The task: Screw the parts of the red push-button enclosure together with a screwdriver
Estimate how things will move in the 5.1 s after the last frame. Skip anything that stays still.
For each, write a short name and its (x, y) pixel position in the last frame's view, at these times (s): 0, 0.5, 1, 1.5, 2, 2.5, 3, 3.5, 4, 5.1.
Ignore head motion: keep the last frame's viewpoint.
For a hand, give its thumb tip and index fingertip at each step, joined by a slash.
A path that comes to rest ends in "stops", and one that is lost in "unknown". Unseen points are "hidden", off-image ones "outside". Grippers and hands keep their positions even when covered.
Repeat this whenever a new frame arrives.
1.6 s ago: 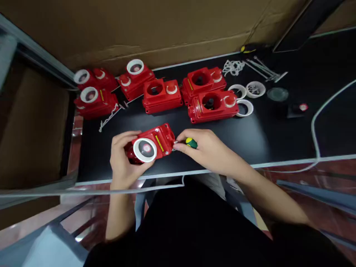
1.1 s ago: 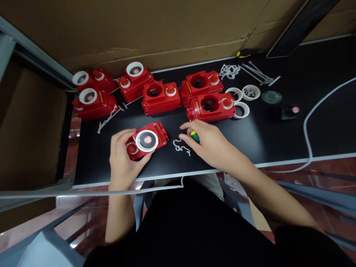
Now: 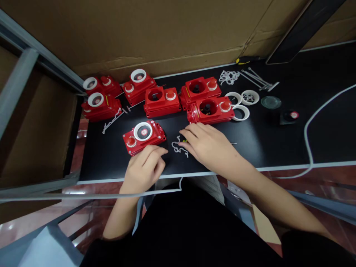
white plastic chain: (178, 147) (176, 146) (180, 152) (181, 152) (180, 153) (179, 154) (179, 153) (180, 157) (178, 159) (271, 79)
left hand: (156, 154)/(168, 154) (163, 157)/(172, 159) (180, 156)/(181, 154) (181, 157)/(180, 158) (179, 157)/(182, 157) (177, 160)/(177, 161) (180, 161)/(180, 159) (181, 168)/(179, 166) (179, 162)/(176, 161) (179, 157)/(174, 160)
right hand: (180, 142)/(182, 135) (179, 136)/(178, 140) (182, 154)/(181, 154) (183, 157)/(183, 156) (182, 158)/(182, 161) (181, 159)/(180, 163) (180, 160)/(180, 161) (182, 164)/(182, 167) (177, 167)/(178, 159) (299, 49)/(285, 45)

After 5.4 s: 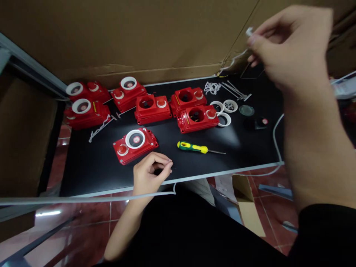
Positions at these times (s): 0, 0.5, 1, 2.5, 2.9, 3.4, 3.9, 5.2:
red push-button enclosure with white ring: (136, 145) (136, 145) (136, 145) (139, 147) (142, 148) (143, 148) (143, 148) (143, 143)
green and yellow screwdriver: (196, 148) (196, 148) (196, 148) (191, 148) (212, 136) (175, 126) (173, 133) (145, 130)
left hand: (173, 164)/(168, 166) (171, 163)/(169, 164) (172, 167)/(174, 170) (144, 155)/(128, 138) (146, 157)/(136, 138) stops
right hand: (249, 33)/(263, 68) (218, 97)/(216, 98) (176, 170)/(171, 167) (189, 153)/(189, 141) (200, 139)/(205, 113) (170, 137)/(170, 116) (169, 143)/(166, 124) (142, 138)/(138, 120)

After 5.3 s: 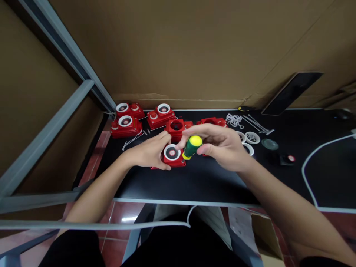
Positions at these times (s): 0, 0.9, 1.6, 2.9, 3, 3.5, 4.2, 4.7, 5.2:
red push-button enclosure with white ring: (170, 156) (180, 155) (179, 153) stops
green and yellow screwdriver: (191, 148) (205, 137) (207, 137) (208, 136) (211, 135) (208, 134) (214, 132) (206, 133) (210, 136)
left hand: (170, 170)/(171, 150) (179, 168)/(176, 150) (179, 165)/(173, 149) (178, 165)/(173, 149) stops
right hand: (192, 153)/(183, 137) (210, 145)/(203, 136) (225, 125)/(195, 141) (223, 127)/(197, 134) (238, 126)/(198, 131) (213, 132)/(200, 136) (213, 136)/(205, 138) (216, 125)/(202, 139) (227, 125)/(198, 135)

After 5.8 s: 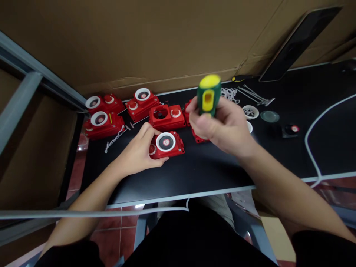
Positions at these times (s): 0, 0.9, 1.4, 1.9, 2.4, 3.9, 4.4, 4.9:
green and yellow screwdriver: (208, 100) (177, 143) (176, 148) (195, 110) (200, 113) (191, 110) (285, 37) (277, 68)
right hand: (196, 115)/(188, 114) (177, 151)/(174, 141) (182, 150)/(173, 140) (186, 120)/(188, 125) (184, 133)/(183, 127) (181, 135)/(179, 109) (244, 83)/(269, 26) (257, 82)/(268, 70)

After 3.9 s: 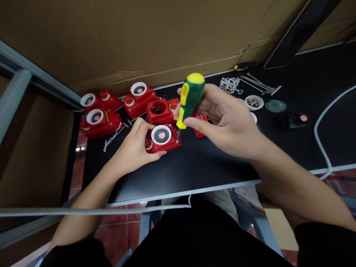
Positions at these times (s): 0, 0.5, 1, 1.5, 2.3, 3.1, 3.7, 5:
red push-button enclosure with white ring: (162, 139) (163, 139) (161, 138) (162, 138) (165, 149) (165, 149) (166, 149) (170, 146)
green and yellow screwdriver: (189, 102) outside (284, 52) outside (210, 105) (205, 112) (195, 123) (221, 92)
left hand: (163, 152)/(157, 133) (163, 150)/(156, 133) (162, 149)/(155, 133) (163, 149)/(156, 132) (167, 162)/(166, 141) (168, 162)/(169, 139) (169, 163)/(169, 139) (173, 161)/(172, 135)
right hand: (178, 130)/(176, 102) (249, 65)/outside (261, 68)/(274, 54) (330, 16)/outside (202, 114)/(207, 100) (194, 123)/(194, 101) (172, 149)/(181, 126) unknown

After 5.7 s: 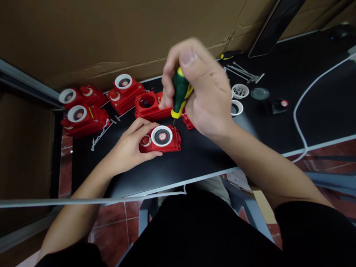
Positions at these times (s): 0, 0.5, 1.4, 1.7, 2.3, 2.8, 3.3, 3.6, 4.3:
green and yellow screwdriver: (180, 93) (172, 99) (181, 96) (173, 97) (172, 86) (195, 68) (186, 80) (187, 81) (181, 88)
right hand: (171, 50)/(173, 80) (122, 52)/(168, 102) (193, 80)/(172, 91) (195, 48)/(155, 84) (178, 64)/(162, 80) (228, 12)/(177, 75) (207, 42)/(174, 88) (195, 52)/(172, 92) (165, 97)/(168, 104)

